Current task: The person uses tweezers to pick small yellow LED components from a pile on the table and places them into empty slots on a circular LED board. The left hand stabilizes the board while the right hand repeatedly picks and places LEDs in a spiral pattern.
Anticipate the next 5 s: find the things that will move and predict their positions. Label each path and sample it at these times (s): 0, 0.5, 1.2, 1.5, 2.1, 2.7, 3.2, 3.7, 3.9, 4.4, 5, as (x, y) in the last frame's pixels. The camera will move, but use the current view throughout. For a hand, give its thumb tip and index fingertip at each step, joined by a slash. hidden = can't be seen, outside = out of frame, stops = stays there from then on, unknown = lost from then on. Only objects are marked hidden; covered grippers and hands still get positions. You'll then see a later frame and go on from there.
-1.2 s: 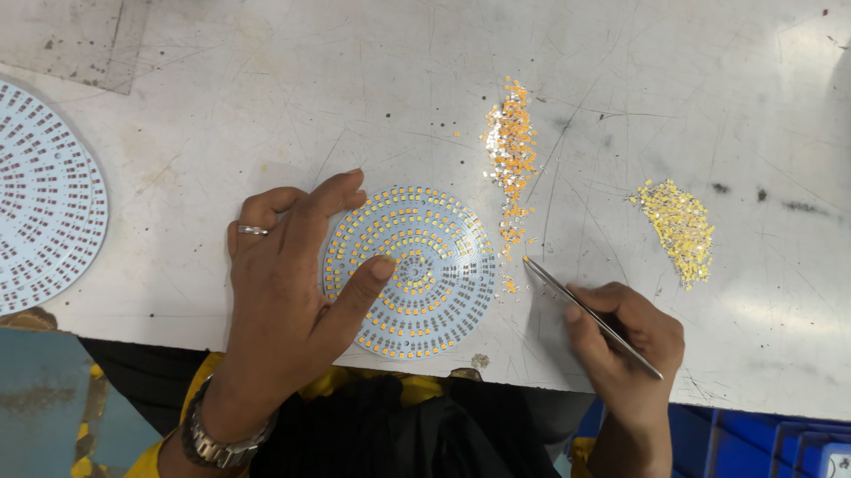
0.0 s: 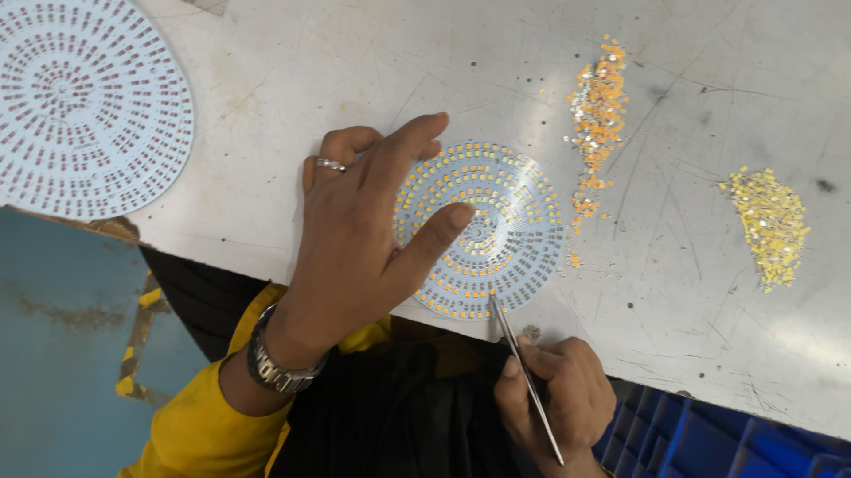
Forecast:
metal tweezers: (527, 378) (608, 361) (607, 348) (604, 346) (555, 382) (548, 367) (625, 338) (614, 333) (626, 347) (619, 352) (569, 379)
small yellow LED chip: hidden hidden (562, 263) (562, 263) (508, 299) (501, 284) hidden hidden hidden hidden hidden
small yellow LED chip: hidden hidden hidden hidden hidden hidden hidden hidden hidden (554, 273) (507, 302)
left hand: (470, 213)/(435, 120) (451, 213)/(419, 125) (446, 214)/(410, 129) (447, 212)/(416, 124) (473, 205)/(440, 114) (471, 208)/(437, 118) (455, 215)/(423, 127) (451, 216)/(417, 130) (450, 216)/(415, 131) (454, 214)/(420, 124) (461, 210)/(431, 119)
right hand: (511, 351)/(527, 349) (592, 338)/(601, 337) (590, 324)/(600, 319) (589, 323)/(601, 317) (536, 352)/(553, 354) (529, 340)/(547, 345) (604, 316)/(613, 312) (592, 318)/(604, 307) (602, 325)/(610, 315) (598, 330)/(606, 323) (545, 354)/(560, 352)

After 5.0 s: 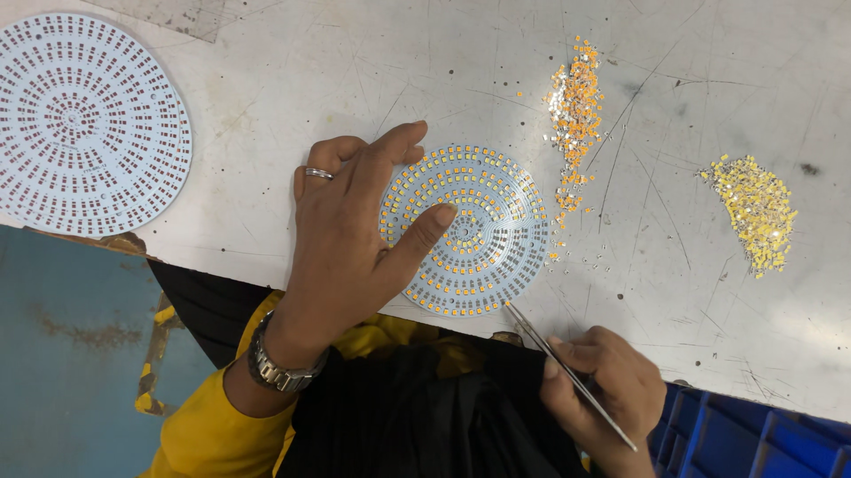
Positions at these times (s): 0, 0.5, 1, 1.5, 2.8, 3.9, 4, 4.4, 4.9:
metal tweezers: (572, 377) (551, 383) (626, 375) (624, 329) (619, 325) (539, 359) (539, 359) (603, 329) (599, 324)
round circuit board with yellow LEDs: (464, 231) (465, 230) (465, 229) (443, 221) (425, 231) (438, 219) (436, 221) (431, 222) hidden
left hand: (452, 214)/(418, 129) (453, 212)/(416, 129) (455, 211)/(418, 127) (432, 194)/(387, 108) (406, 198)/(366, 123) (427, 186)/(386, 103) (422, 187)/(384, 104) (418, 190)/(377, 108) unknown
right hand: (546, 353)/(562, 350) (531, 354)/(551, 361) (603, 364)/(603, 354) (622, 327)/(605, 319) (601, 304)/(610, 299) (514, 334)/(531, 333) (515, 343)/(534, 336) (584, 310)/(593, 303) (578, 307)/(590, 298)

